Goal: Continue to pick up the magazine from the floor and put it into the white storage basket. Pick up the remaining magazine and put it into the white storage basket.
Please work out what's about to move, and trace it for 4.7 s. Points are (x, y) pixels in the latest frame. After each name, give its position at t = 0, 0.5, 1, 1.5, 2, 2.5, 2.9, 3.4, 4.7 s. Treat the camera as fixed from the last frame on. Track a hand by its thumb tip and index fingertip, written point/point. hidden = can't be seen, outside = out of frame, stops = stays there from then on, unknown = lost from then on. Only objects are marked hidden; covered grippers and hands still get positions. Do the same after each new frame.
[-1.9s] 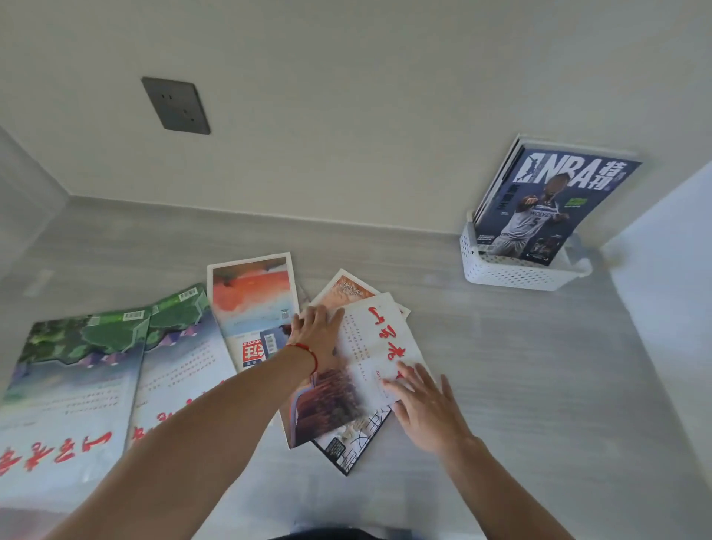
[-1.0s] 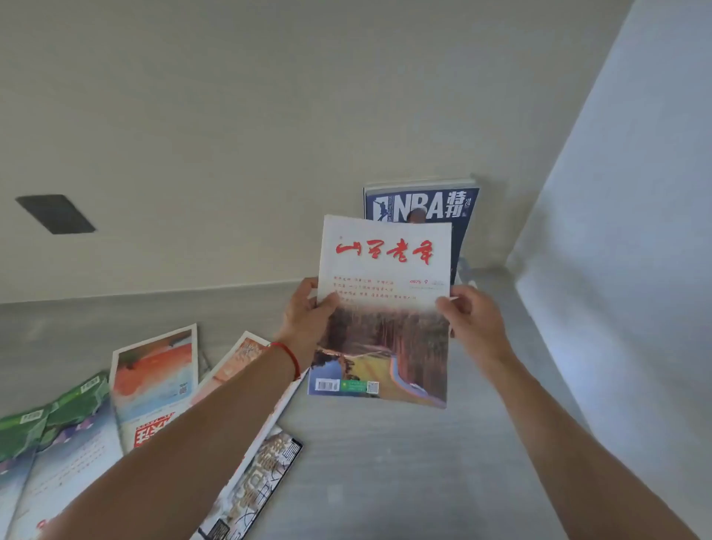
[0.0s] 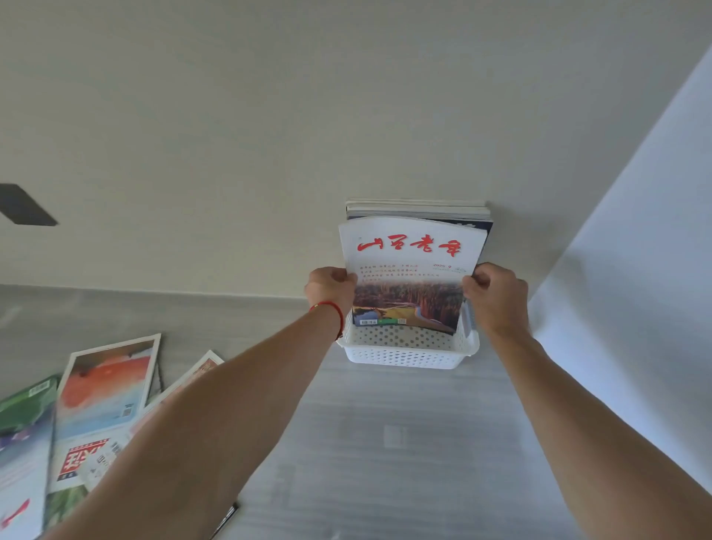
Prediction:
white magazine with red calligraphy and green landscape cover: outside outside outside outside outside (124, 469) (244, 461) (383, 314) (417, 270)
left hand: (352, 276)/(351, 276) (317, 329)/(320, 317) (65, 496)/(83, 466) outside outside (25, 469)/(34, 462) (170, 478)/(185, 422) (304, 309)/(320, 287) (290, 368)/(302, 342)
right hand: (471, 280)/(469, 287) (440, 333)/(434, 312) (170, 477)/(164, 470) outside/(6, 521) (39, 498)/(44, 477) (174, 487)/(195, 455) (296, 515)/(307, 472) (440, 346)/(435, 333) (424, 364)/(420, 343)

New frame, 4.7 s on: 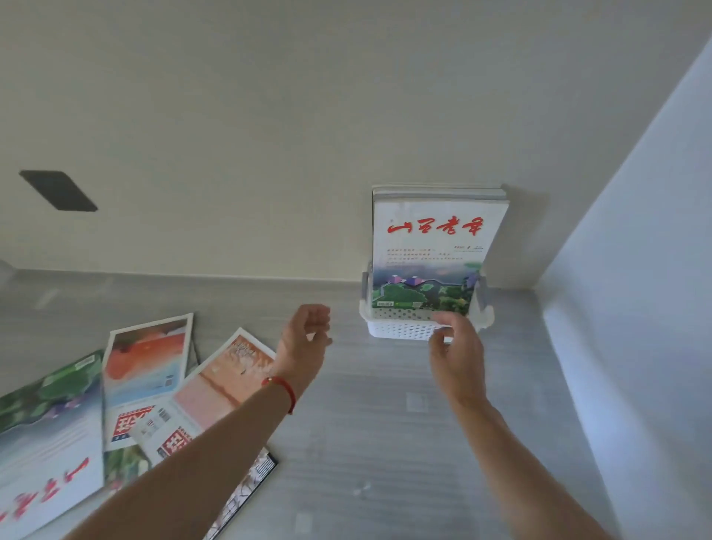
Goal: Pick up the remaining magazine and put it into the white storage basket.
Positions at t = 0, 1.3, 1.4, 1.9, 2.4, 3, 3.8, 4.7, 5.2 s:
white magazine with red calligraphy and green landscape cover: (47, 440) (55, 365) (80, 363) (225, 400) (361, 366) (425, 254) stops
Special Focus magazine with pink field cover: (211, 399) (211, 399) (211, 399) (211, 399) (211, 399) (211, 399) (211, 399) (220, 416) (249, 483)
left hand: (316, 341)/(327, 317) outside/(26, 403) outside/(35, 399) (141, 399)/(128, 363) (304, 364)/(313, 325) (364, 241)/(369, 240) (363, 274)/(362, 262) (155, 456)/(151, 416) (197, 433)/(222, 415)
right hand: (440, 335)/(436, 317) (123, 442)/(130, 423) (136, 384)/(164, 382) (280, 439)/(291, 401) (410, 398)/(408, 382) (484, 267)/(478, 269) (469, 283)/(470, 272) (216, 489)/(216, 440) (242, 484)/(252, 435)

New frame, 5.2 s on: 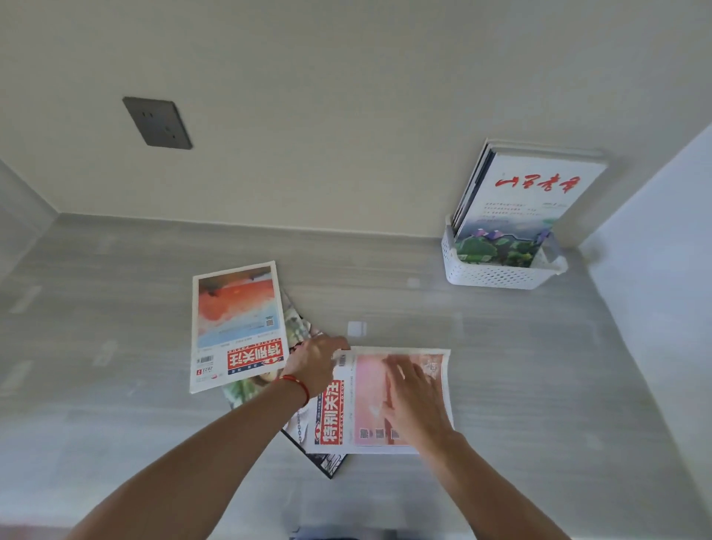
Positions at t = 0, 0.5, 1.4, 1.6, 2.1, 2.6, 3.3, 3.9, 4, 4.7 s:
Special Focus magazine with pink field cover: (378, 400) (395, 413) (481, 354) (534, 271) (553, 181) (505, 219) (515, 218) stops
Special Focus magazine with red and blue cover: (238, 323) (238, 323) (238, 323) (238, 323) (238, 323) (238, 323) (238, 323) (246, 318) (241, 320) (354, 359)
left hand: (328, 358)/(346, 343) (348, 406)/(341, 364) (460, 312)/(459, 292) (487, 275)/(474, 261) (507, 197)/(512, 189) (470, 226)/(467, 232) (461, 230)/(459, 222) (284, 357)/(265, 322) (287, 362)/(269, 327) (299, 381)/(319, 355)
right hand: (382, 397)/(383, 358) (402, 423)/(429, 366) (513, 338)/(506, 332) (579, 274)/(575, 265) (609, 183)/(599, 176) (547, 218)/(544, 221) (546, 238)/(554, 216) (372, 341)/(363, 335) (346, 352)/(339, 341) (378, 380)/(376, 340)

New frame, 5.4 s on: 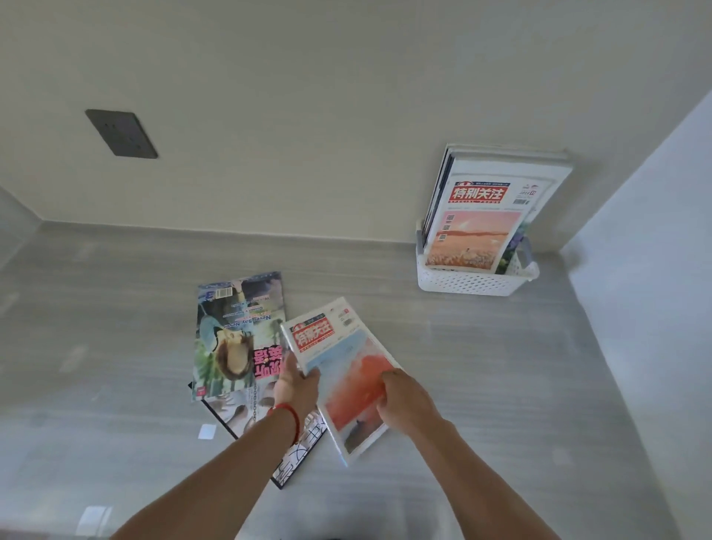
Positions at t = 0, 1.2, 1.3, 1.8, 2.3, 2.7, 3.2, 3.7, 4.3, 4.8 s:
Special Focus magazine with red and blue cover: (345, 376) (484, 226) (482, 228) (483, 230) (483, 230) (483, 230) (483, 230) (483, 230) (483, 230) hidden
colorful magazine with woman and pink title: (239, 336) (239, 336) (239, 336) (239, 336) (247, 332) (373, 390) (373, 411) (391, 365) (512, 184) (485, 227)
left hand: (317, 372)/(312, 355) (436, 218)/(434, 215) (435, 219)/(433, 217) (422, 237)/(425, 230) (312, 363)/(283, 332) (299, 393)/(333, 376) (336, 398)/(338, 359) (357, 329)/(363, 322) (438, 196)/(441, 203) (436, 224)/(432, 221)
right hand: (384, 394)/(382, 385) (518, 231)/(515, 229) (515, 232)/(512, 229) (517, 250)/(524, 230) (383, 358)/(376, 329) (361, 376)/(356, 342) (392, 388)/(417, 371) (428, 367)/(436, 359) (553, 203)/(550, 203) (520, 235)/(513, 239)

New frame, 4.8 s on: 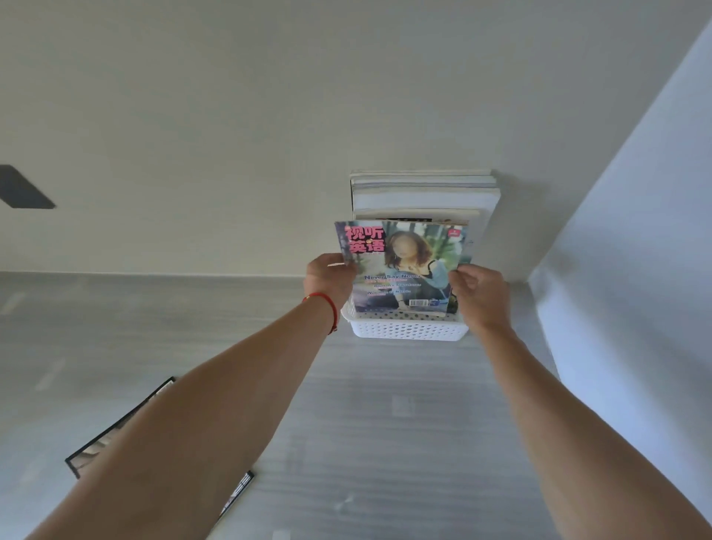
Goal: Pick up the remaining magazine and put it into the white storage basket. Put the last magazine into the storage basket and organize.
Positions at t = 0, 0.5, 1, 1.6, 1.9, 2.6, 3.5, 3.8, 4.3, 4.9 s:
colorful magazine with woman and pink title: (402, 268) (410, 265) (381, 285) (381, 285) (381, 285) (381, 285) hidden hidden hidden hidden
black-bordered magazine with illustrated girl: (128, 434) (128, 434) (88, 516) outside (60, 513) (386, 260) (408, 266) (409, 266) (409, 265) (403, 318)
white perforated storage basket: (407, 325) (407, 325) (407, 325) (407, 325) (407, 325) (407, 325) (407, 325) (411, 325) (409, 327) (396, 375)
left hand: (354, 265)/(352, 260) (331, 305)/(344, 282) (157, 489)/(164, 446) (178, 446)/(195, 406) (210, 370)/(199, 382) (348, 243)/(353, 253) (369, 277)/(346, 256) (378, 285)/(362, 253) (375, 283)/(362, 260) (369, 325)/(360, 298)
right hand: (454, 273)/(446, 277) (452, 306)/(448, 281) (244, 484)/(250, 464) (189, 464)/(195, 462) (311, 403)/(346, 388) (459, 260)/(458, 268) (441, 281)/(468, 267) (433, 282)/(465, 260) (433, 280)/(453, 259) (432, 332)/(466, 307)

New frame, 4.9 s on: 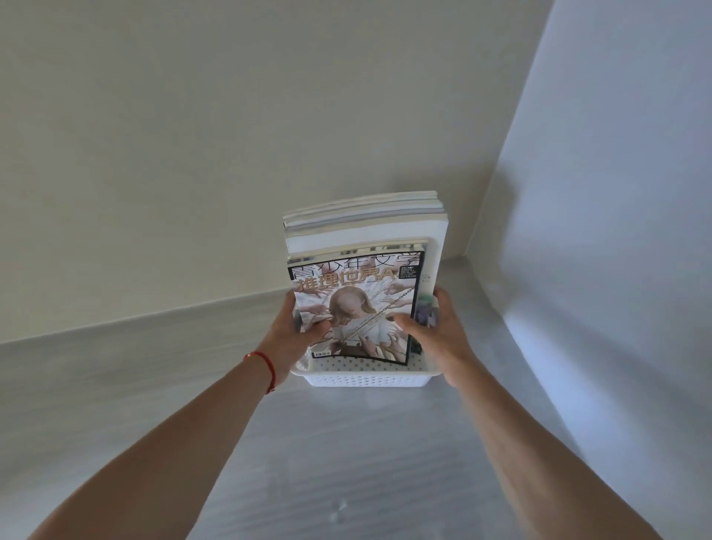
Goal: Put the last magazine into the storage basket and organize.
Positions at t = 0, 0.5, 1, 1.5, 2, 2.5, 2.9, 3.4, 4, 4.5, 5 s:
black-bordered magazine with illustrated girl: (356, 306) (408, 410) (540, 528) (594, 511) (605, 501) (597, 492) (611, 511) (608, 497) (616, 505) stops
white perforated storage basket: (365, 372) (389, 477) outside (508, 533) (520, 530) (520, 526) (527, 538) (526, 530) (529, 538) stops
left hand: (328, 327)/(314, 303) (374, 412)/(373, 365) (487, 494)/(510, 418) (539, 471)/(554, 414) (554, 464)/(542, 401) (497, 435)/(513, 428) (505, 450)/(518, 423) (501, 442)/(509, 405) (506, 439)/(509, 422) (495, 442)/(503, 446) (493, 430)/(496, 433)
right hand: (390, 320)/(418, 289) (446, 444)/(500, 423) outside outside outside outside outside outside outside outside outside

